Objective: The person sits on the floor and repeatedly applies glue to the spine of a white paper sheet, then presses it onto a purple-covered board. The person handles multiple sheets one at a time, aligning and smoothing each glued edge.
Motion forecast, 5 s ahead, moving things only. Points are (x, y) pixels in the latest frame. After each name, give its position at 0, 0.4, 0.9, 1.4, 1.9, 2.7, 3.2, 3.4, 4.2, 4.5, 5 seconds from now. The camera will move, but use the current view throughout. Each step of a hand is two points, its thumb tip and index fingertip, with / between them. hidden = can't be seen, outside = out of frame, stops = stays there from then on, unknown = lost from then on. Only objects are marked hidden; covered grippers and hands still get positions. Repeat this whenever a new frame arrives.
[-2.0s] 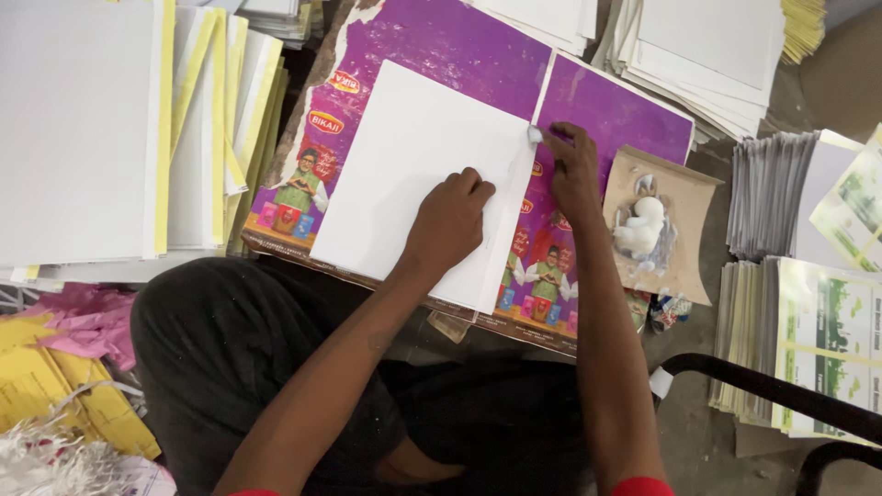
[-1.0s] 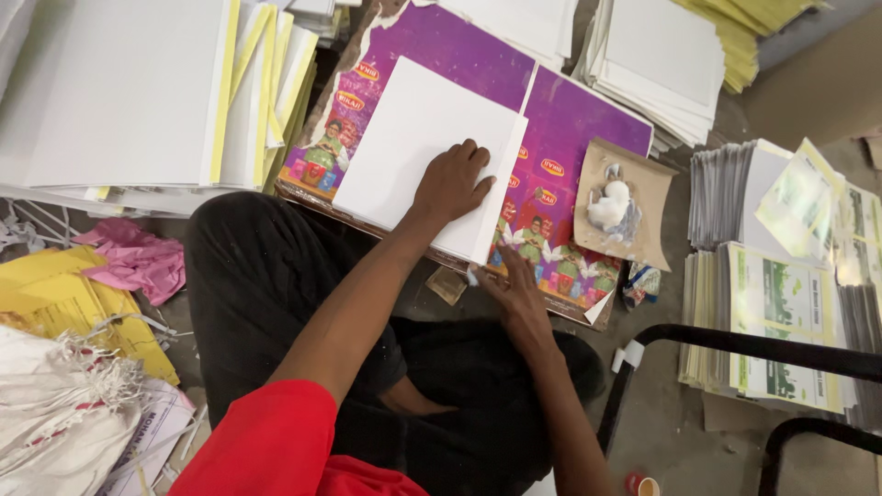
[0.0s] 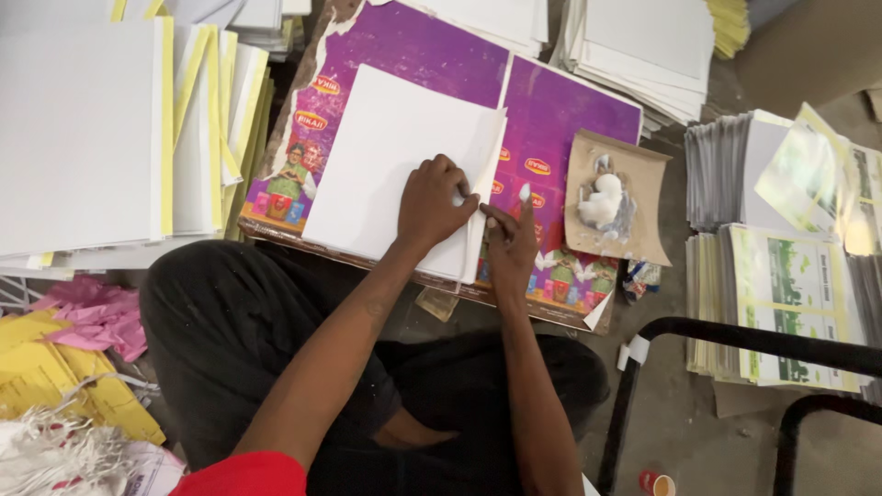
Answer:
white paper folder with yellow spine: (404, 174) (401, 169) (400, 175) (399, 171) (401, 179) (410, 176) (323, 81) (124, 107) (7, 125) stops
left hand: (475, 199)/(459, 197) (463, 196)/(453, 195) (459, 203)/(465, 177) (456, 204)/(457, 192) (460, 204)/(459, 195) (445, 171)/(460, 169) (207, 95)/(203, 78) (6, 108)/outside (463, 201)/(473, 190) (457, 202)/(467, 185) (456, 201)/(469, 184)
right hand: (493, 222)/(532, 193) (479, 205)/(527, 170) (488, 119)/(521, 86) (475, 206)/(488, 170) (464, 266)/(494, 227) (465, 245)/(518, 213) (430, 225)/(502, 183) (419, 256)/(478, 203) (525, 211)/(533, 176) (509, 145)/(509, 117) (503, 182)/(493, 153)

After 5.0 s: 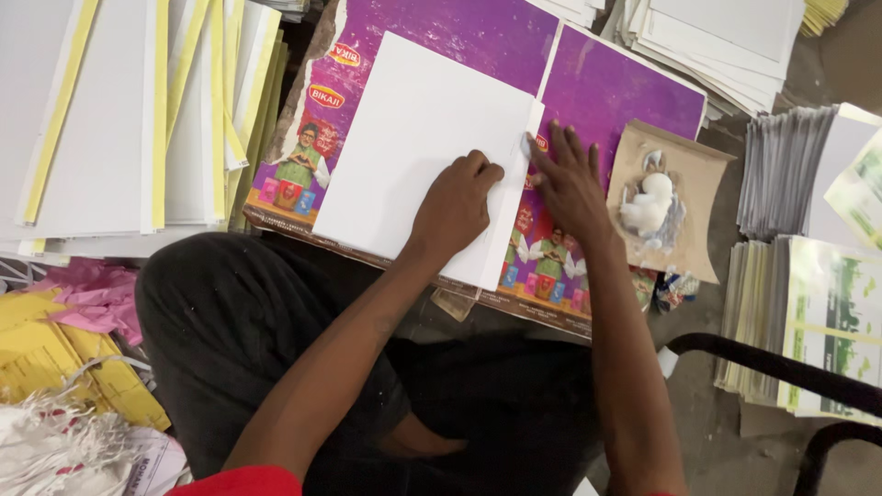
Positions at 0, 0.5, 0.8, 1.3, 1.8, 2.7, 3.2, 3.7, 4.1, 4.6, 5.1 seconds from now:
left hand: (482, 194)/(498, 176) (486, 194)/(499, 183) (492, 195)/(497, 188) (497, 194)/(497, 189) (518, 205)/(491, 196) (497, 204)/(484, 200) (495, 202)/(488, 181) (495, 202)/(491, 198) (489, 200)/(486, 196) (498, 196)/(495, 193) (492, 197)/(491, 189)
right hand: (536, 173)/(527, 138) (504, 287)/(500, 242) (489, 340)/(490, 294) (506, 252)/(531, 219) (509, 253)/(548, 218) (503, 233)/(562, 199) (516, 174)/(567, 140) (536, 104)/(562, 64) (494, 231)/(519, 184) (493, 284)/(521, 247) (517, 204)/(567, 178)

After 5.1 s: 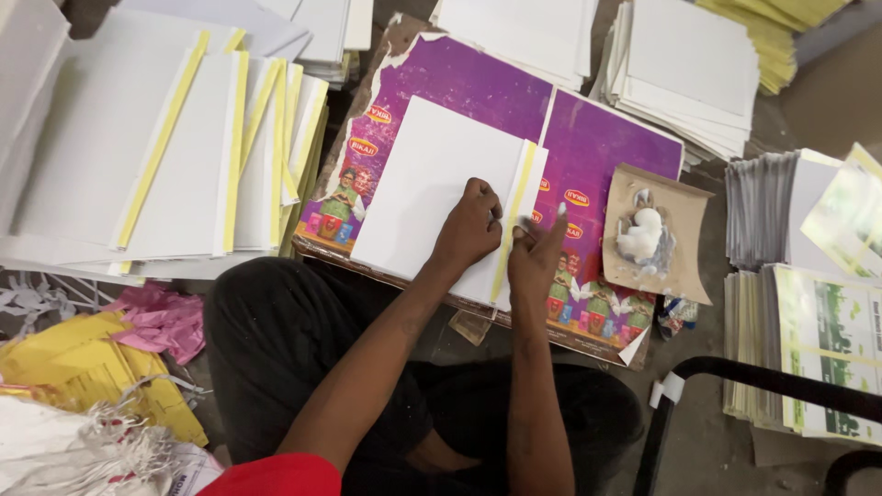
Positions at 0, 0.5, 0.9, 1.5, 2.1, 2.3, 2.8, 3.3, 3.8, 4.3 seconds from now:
white paper folder with yellow spine: (446, 201) (450, 204) (450, 208) (458, 214) (403, 148) (205, 81) (164, 141) (149, 154) stops
left hand: (494, 225)/(493, 218) (486, 215)/(496, 211) (484, 215)/(494, 213) (496, 202)/(503, 191) (284, 159)/(265, 130) (91, 118)/(104, 103) (131, 156)/(71, 128) (450, 198)/(465, 152) (438, 201)/(448, 163) (446, 206)/(458, 187)
right hand: (517, 233)/(560, 208) (516, 223)/(552, 202) (516, 226)/(548, 207) (511, 228)/(577, 186) (521, 276)/(619, 245) (496, 332)/(571, 289) (514, 336)/(569, 302) (652, 332)/(680, 292) (665, 277)/(663, 238) (689, 297)/(682, 264)

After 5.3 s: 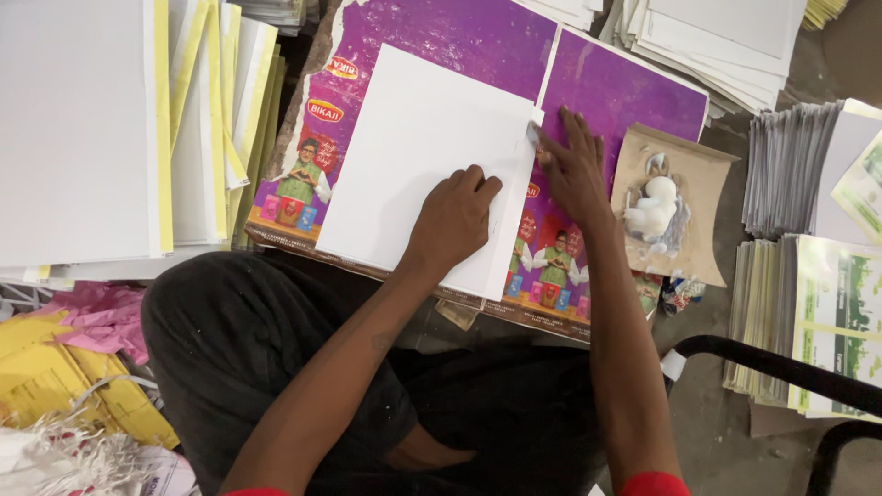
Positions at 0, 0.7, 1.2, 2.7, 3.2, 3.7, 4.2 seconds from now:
white paper folder with yellow spine: (427, 171) (427, 171) (425, 176) (422, 170) (423, 184) (442, 189) (427, 178)
left hand: (482, 208)/(494, 187) (486, 206)/(492, 193) (518, 222)/(483, 180) (484, 211)/(475, 194) (485, 218)/(477, 207) (438, 168)/(399, 125) (369, 180)/(327, 138)
right hand: (542, 153)/(532, 129) (491, 349)/(487, 303) (528, 319)/(547, 278) (519, 111)/(588, 43) (473, 287)/(545, 232) (515, 317)/(569, 288) (542, 298)/(612, 277)

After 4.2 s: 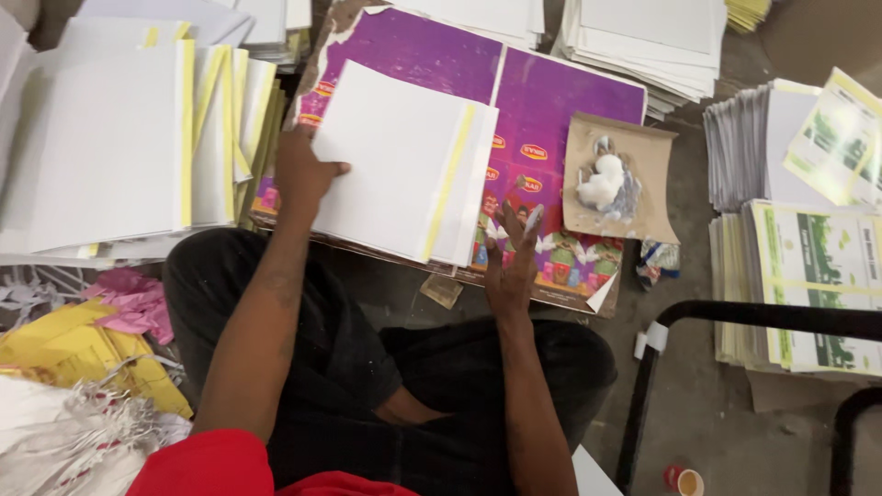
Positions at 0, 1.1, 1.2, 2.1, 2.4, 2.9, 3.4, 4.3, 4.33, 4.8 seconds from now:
white paper folder with yellow spine: (397, 161) (71, 138) stops
white paper folder with yellow spine: (469, 193) (469, 193) (469, 193) (469, 193) (469, 193) (469, 193) (469, 193) (469, 193) (469, 193) (384, 160)
left hand: (349, 166)/(313, 133) (287, 150)/(270, 98) (332, 168)/(325, 117) (387, 194)/(393, 171) (385, 199)/(393, 179) (436, 171)/(441, 161) (435, 174)/(443, 158) (436, 174)/(443, 162) (439, 174)/(443, 163) (476, 191)/(442, 155)
right hand: (489, 239)/(542, 210) (609, 228)/(629, 184) (600, 231)/(619, 185) (618, 235)/(619, 197) (617, 248)/(597, 221) (519, 229)/(520, 196) (493, 129)/(494, 102) (462, 284)/(453, 241) (459, 289)/(450, 247) (477, 274)/(480, 235)

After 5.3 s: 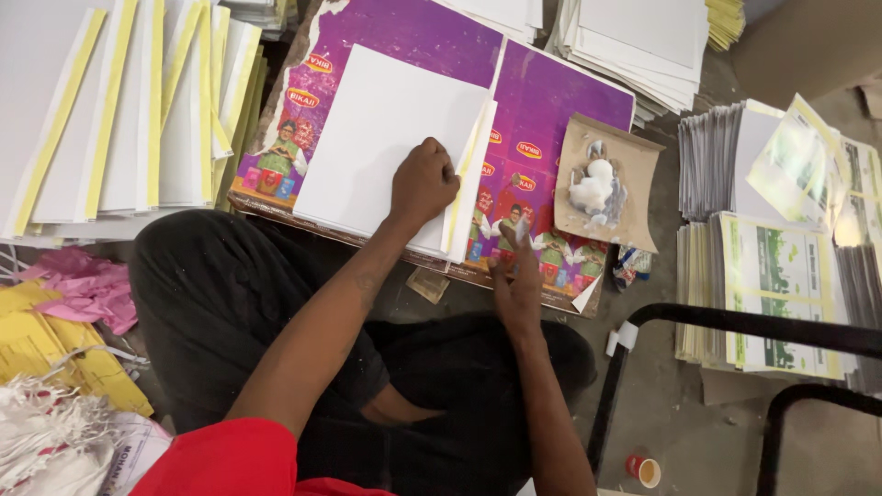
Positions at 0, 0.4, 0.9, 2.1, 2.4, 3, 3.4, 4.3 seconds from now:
white paper folder with yellow spine: (394, 152) (397, 151) (394, 151) (417, 159) (414, 156) (155, 71) (73, 86) (73, 86)
left hand: (455, 179)/(445, 181) (459, 183)/(443, 161) (448, 183)/(439, 160) (405, 150)/(357, 115) (380, 158)/(332, 115) (92, 56)/(31, 3) (71, 73)/(48, 51) (442, 167)/(448, 150)
right hand: (494, 257)/(516, 223) (466, 185)/(526, 138) (479, 107)/(537, 53) (489, 254)/(553, 229) (497, 244)/(563, 220) (493, 238)/(553, 216) (490, 236)/(540, 212) (498, 146)/(509, 114)

